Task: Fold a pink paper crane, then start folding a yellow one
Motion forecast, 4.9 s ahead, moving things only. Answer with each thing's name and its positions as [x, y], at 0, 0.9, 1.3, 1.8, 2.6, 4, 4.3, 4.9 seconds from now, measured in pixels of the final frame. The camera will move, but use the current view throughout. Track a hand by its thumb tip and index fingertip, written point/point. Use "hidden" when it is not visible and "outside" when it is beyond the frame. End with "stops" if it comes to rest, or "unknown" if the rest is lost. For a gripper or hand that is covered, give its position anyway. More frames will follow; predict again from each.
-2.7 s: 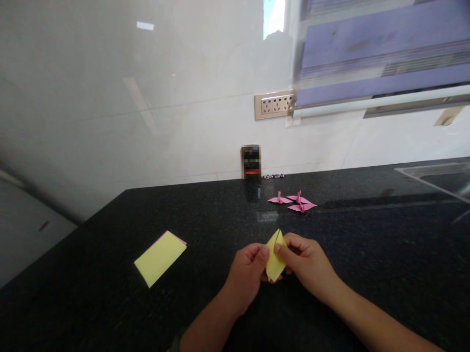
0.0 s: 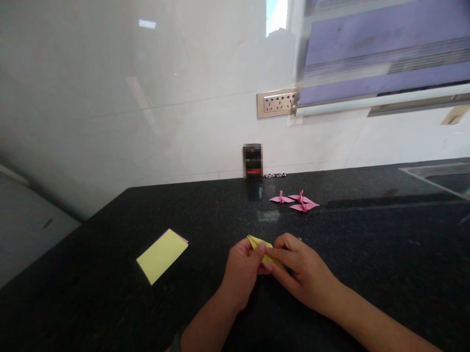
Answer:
yellow folded origami paper: [264, 252] [270, 253] [270, 253] [272, 259] [274, 262] stops
left hand: [264, 241]/[271, 244] [276, 250]/[276, 244] [270, 244]/[277, 246] [271, 245]/[283, 252] [274, 248]/[288, 258] [276, 259]/[281, 274] stops
right hand: [272, 265]/[264, 259] [278, 244]/[275, 241] [278, 243]/[271, 248] [275, 244]/[269, 252] [275, 246]/[268, 255] [279, 249]/[273, 248] [281, 247]/[275, 250] [282, 250]/[273, 238]

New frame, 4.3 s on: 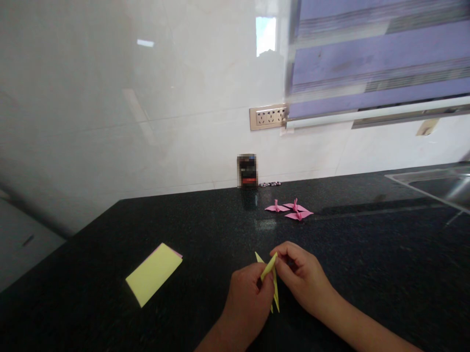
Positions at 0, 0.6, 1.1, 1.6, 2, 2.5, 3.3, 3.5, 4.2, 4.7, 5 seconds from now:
yellow folded origami paper: [272, 278] [272, 277] [272, 278] [270, 279] [270, 282] [271, 282] [272, 285] [271, 287] [271, 284] [271, 286] [273, 288]
left hand: [271, 272]/[277, 288] [271, 274]/[278, 288] [273, 274]/[278, 287] [266, 258]/[280, 273] [269, 260]/[280, 277] [273, 264]/[282, 276] [275, 265]/[281, 284] [273, 265]/[281, 283] [271, 259]/[281, 280] [272, 261]/[283, 283] [275, 268]/[286, 285]
right hand: [277, 259]/[272, 262] [278, 262]/[269, 250] [280, 254]/[272, 247] [271, 255]/[265, 263] [270, 259]/[265, 263] [271, 259]/[269, 266] [275, 251]/[274, 266] [274, 254]/[269, 259] [275, 258]/[264, 258] [272, 259]/[262, 261] [273, 259]/[265, 261]

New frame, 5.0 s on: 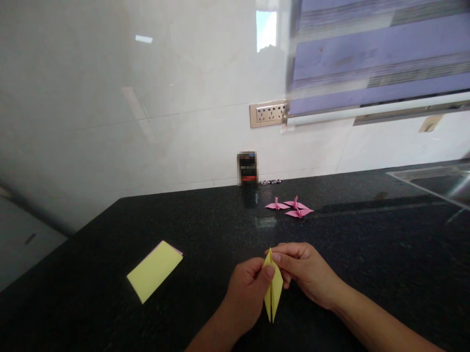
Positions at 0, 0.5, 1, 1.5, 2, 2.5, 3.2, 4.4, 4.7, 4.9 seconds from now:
yellow folded origami paper: [273, 285] [265, 271] [265, 271] [266, 272] [266, 273] [266, 274] [272, 281] [273, 282] [270, 260] [272, 259]
left hand: [275, 265]/[287, 282] [267, 256]/[269, 261] [266, 257]/[275, 263] [268, 260]/[276, 264] [267, 260]/[275, 264] [270, 262]/[279, 270] [276, 268]/[283, 275] [282, 273]/[282, 274] [272, 264]/[262, 249] [273, 264]/[269, 259]
right hand: [273, 256]/[265, 259] [270, 262]/[270, 265] [270, 260]/[271, 265] [268, 260]/[272, 266] [271, 259]/[272, 265] [269, 261]/[268, 263] [273, 255]/[273, 261] [273, 249]/[274, 269] [277, 243]/[275, 254] [270, 259]/[270, 261]

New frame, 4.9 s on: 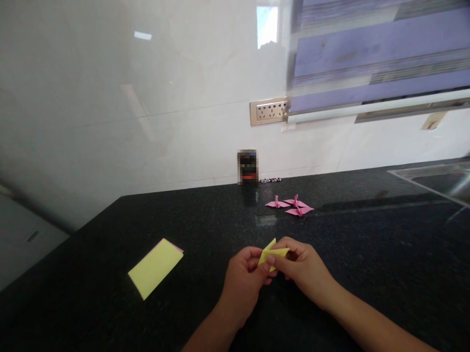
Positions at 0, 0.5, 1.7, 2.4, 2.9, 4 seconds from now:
yellow folded origami paper: [272, 256] [269, 258] [272, 267] [287, 239] [273, 258] [279, 245]
left hand: [272, 261]/[268, 256] [271, 259]/[276, 259] [280, 267]/[284, 274] [267, 256]/[270, 268] [275, 261]/[282, 273] [272, 262]/[273, 272]
right hand: [269, 256]/[270, 258] [272, 250]/[275, 251] [271, 253]/[276, 267] [292, 227]/[299, 243] [269, 255]/[272, 262] [284, 236]/[289, 254]

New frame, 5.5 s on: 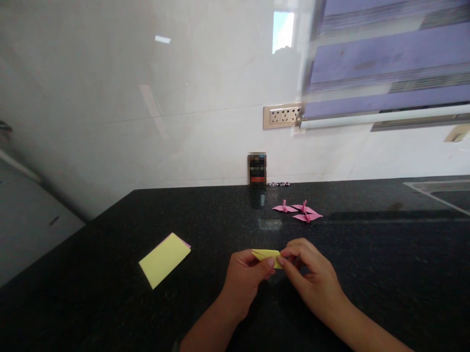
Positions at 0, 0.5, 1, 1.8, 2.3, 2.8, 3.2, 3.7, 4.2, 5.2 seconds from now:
yellow folded origami paper: [270, 257] [271, 260] [271, 263] [271, 265] [273, 267] [271, 266] [269, 265] [270, 264] [269, 264] [271, 268]
left hand: [275, 259]/[278, 258] [279, 260]/[283, 264] [276, 259]/[283, 266] [274, 260]/[280, 265] [274, 262]/[280, 263] [272, 257]/[280, 263] [271, 255]/[278, 262] [272, 255]/[277, 260] [277, 261]/[275, 261] [269, 251]/[277, 268]
right hand: [285, 260]/[282, 260] [284, 259]/[282, 262] [284, 260]/[280, 258] [286, 265]/[277, 268] [283, 264]/[284, 271] [286, 271]/[276, 270] [286, 275]/[273, 272] [277, 259]/[279, 268] [276, 262]/[277, 272] [275, 262]/[278, 274]

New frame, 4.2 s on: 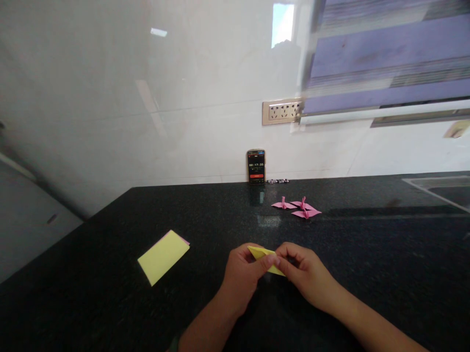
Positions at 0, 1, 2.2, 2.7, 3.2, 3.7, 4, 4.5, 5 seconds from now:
yellow folded origami paper: [267, 260] [270, 264] [270, 248] [270, 251] [269, 255] stops
left hand: [275, 256]/[273, 257] [267, 247]/[275, 264] [269, 251]/[268, 243] [272, 252]/[270, 243] [274, 254]/[277, 253] [276, 255]/[279, 255] [276, 255]/[278, 256] [273, 252]/[278, 254] [270, 250]/[276, 254]
right hand: [274, 258]/[276, 268] [273, 258]/[276, 270] [278, 249]/[279, 253] [283, 254]/[277, 249] [283, 255]/[276, 251] [280, 255]/[279, 255] [279, 254]/[278, 256] [283, 259]/[274, 259] [284, 266]/[271, 258]

